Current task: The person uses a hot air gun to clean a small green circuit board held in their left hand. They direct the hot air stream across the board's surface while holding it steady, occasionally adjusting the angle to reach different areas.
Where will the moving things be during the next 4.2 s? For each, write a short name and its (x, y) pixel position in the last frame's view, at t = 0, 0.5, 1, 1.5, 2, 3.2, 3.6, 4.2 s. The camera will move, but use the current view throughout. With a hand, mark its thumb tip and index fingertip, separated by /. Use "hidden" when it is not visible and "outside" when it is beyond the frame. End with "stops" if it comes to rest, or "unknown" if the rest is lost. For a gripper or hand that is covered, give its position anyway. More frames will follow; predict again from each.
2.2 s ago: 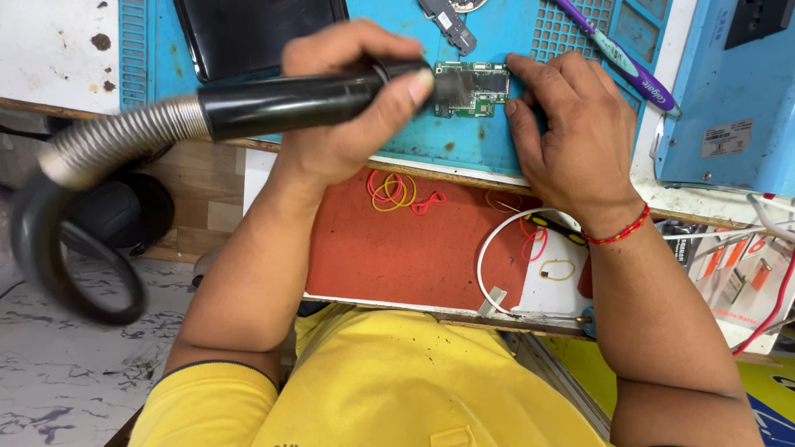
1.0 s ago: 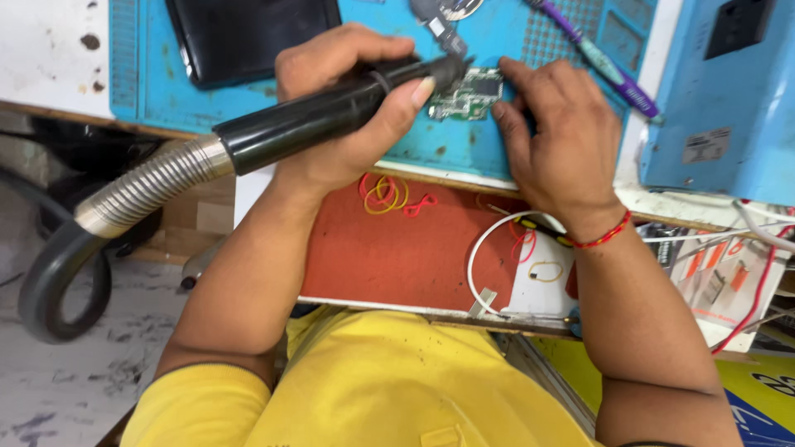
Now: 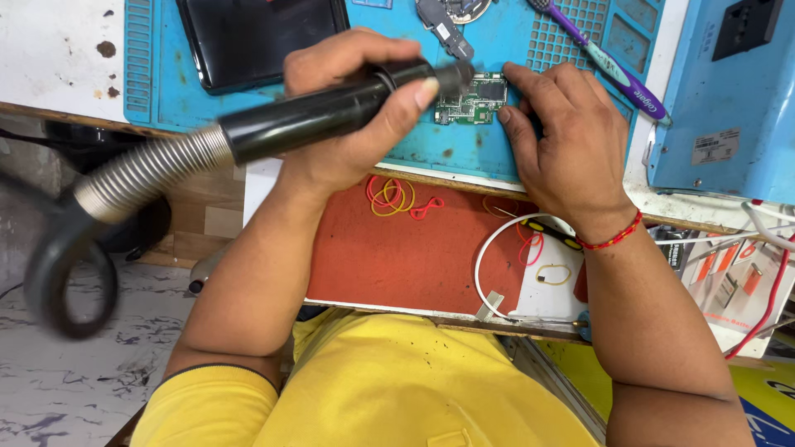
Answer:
black hot air gun with hose: (318, 115) (336, 131) (332, 122) (316, 113) (308, 108) (322, 113) (312, 113) (307, 102)
left hand: (431, 99)/(421, 66) (445, 127)/(435, 86) (443, 106)/(428, 63) (431, 99)/(422, 72) (418, 81)/(411, 53) (436, 111)/(427, 83) (423, 81)/(415, 62) (422, 89)/(416, 73)

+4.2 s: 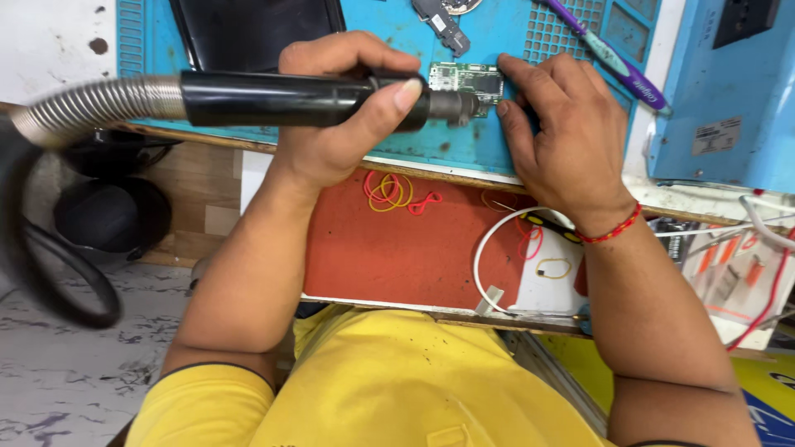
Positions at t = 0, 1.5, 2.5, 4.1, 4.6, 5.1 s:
black hot air gun with hose: (294, 101) (304, 110) (312, 117) (315, 114) stops
left hand: (410, 85)/(404, 69) (422, 102)/(415, 72) (424, 97)/(412, 69) (420, 97)/(412, 68) (422, 96)/(415, 64) (427, 95)/(419, 62)

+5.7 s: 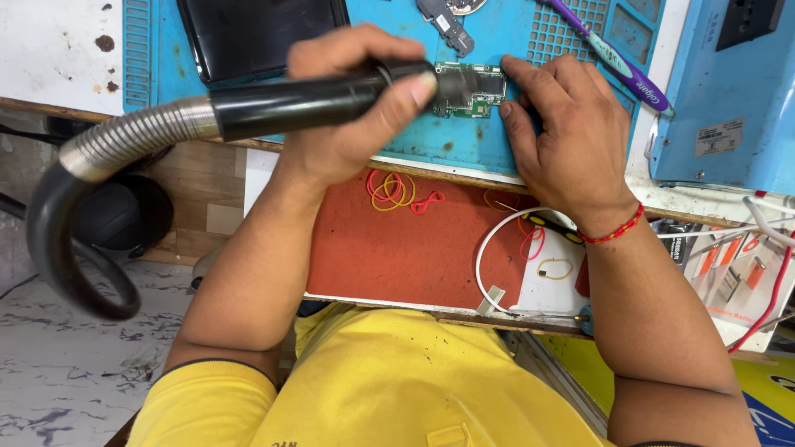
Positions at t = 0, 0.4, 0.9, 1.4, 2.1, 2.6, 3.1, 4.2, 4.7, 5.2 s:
black hot air gun with hose: (313, 103) (315, 105) (325, 111) (328, 117) (314, 119) (310, 106) (301, 101) (315, 111) (311, 106) (320, 111)
left hand: (423, 83)/(413, 55) (431, 97)/(419, 68) (430, 97)/(417, 72) (435, 96)/(420, 67) (428, 103)/(419, 75) (426, 87)/(418, 60) (416, 85)/(412, 59) (426, 89)/(418, 59) (425, 85)/(415, 61) (436, 106)/(427, 75)

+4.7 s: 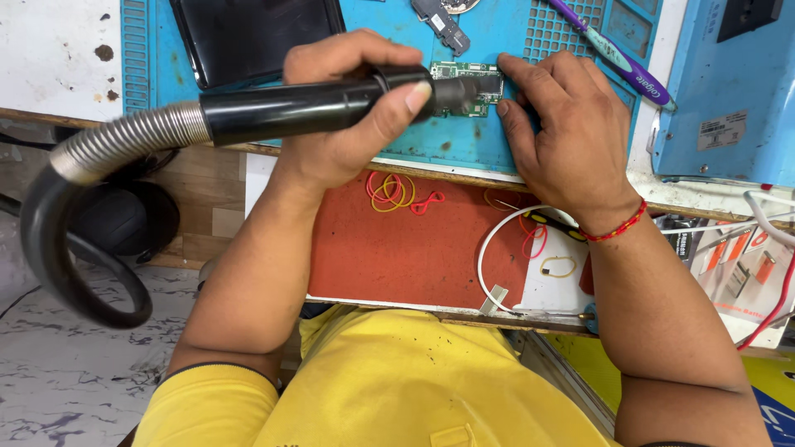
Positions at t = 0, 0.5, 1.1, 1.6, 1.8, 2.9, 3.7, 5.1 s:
black hot air gun with hose: (306, 108) (315, 112) (326, 110) (330, 122) (319, 107) (319, 114) (313, 108) (324, 108)
left hand: (419, 84)/(410, 60) (430, 105)/(422, 74) (437, 105)/(421, 73) (433, 102)/(421, 84) (431, 90)/(418, 81) (428, 103)/(417, 73) (424, 90)/(418, 64) (426, 86)/(420, 58)
right hand: (503, 103)/(506, 69) (505, 103)/(507, 69) (514, 100)/(511, 65) (513, 103)/(509, 65) (513, 98)/(513, 66) (521, 107)/(515, 70) (505, 102)/(508, 62) (504, 104)/(506, 65)

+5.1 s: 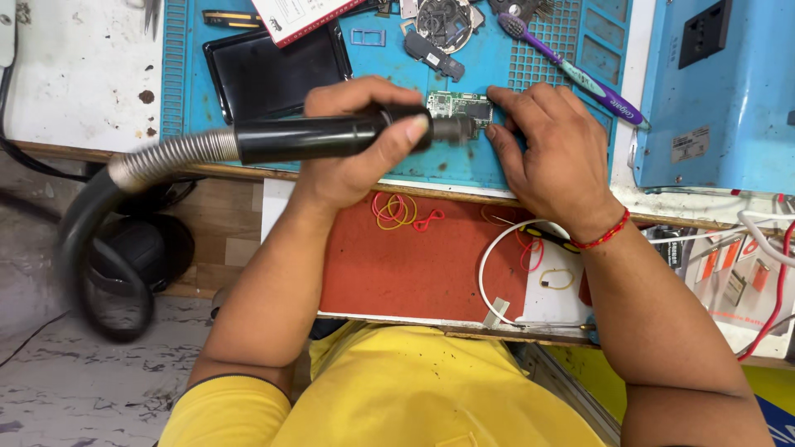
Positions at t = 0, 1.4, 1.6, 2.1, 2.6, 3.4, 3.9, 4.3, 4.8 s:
black hot air gun with hose: (324, 137) (311, 123) (322, 141) (316, 139) (320, 146) (330, 147) (327, 141) (325, 142) (320, 135)
left hand: (415, 115)/(410, 91) (414, 108)/(406, 83) (426, 131)/(416, 102) (415, 126)/(411, 106) (417, 140)/(415, 113) (421, 127)/(412, 104) stops

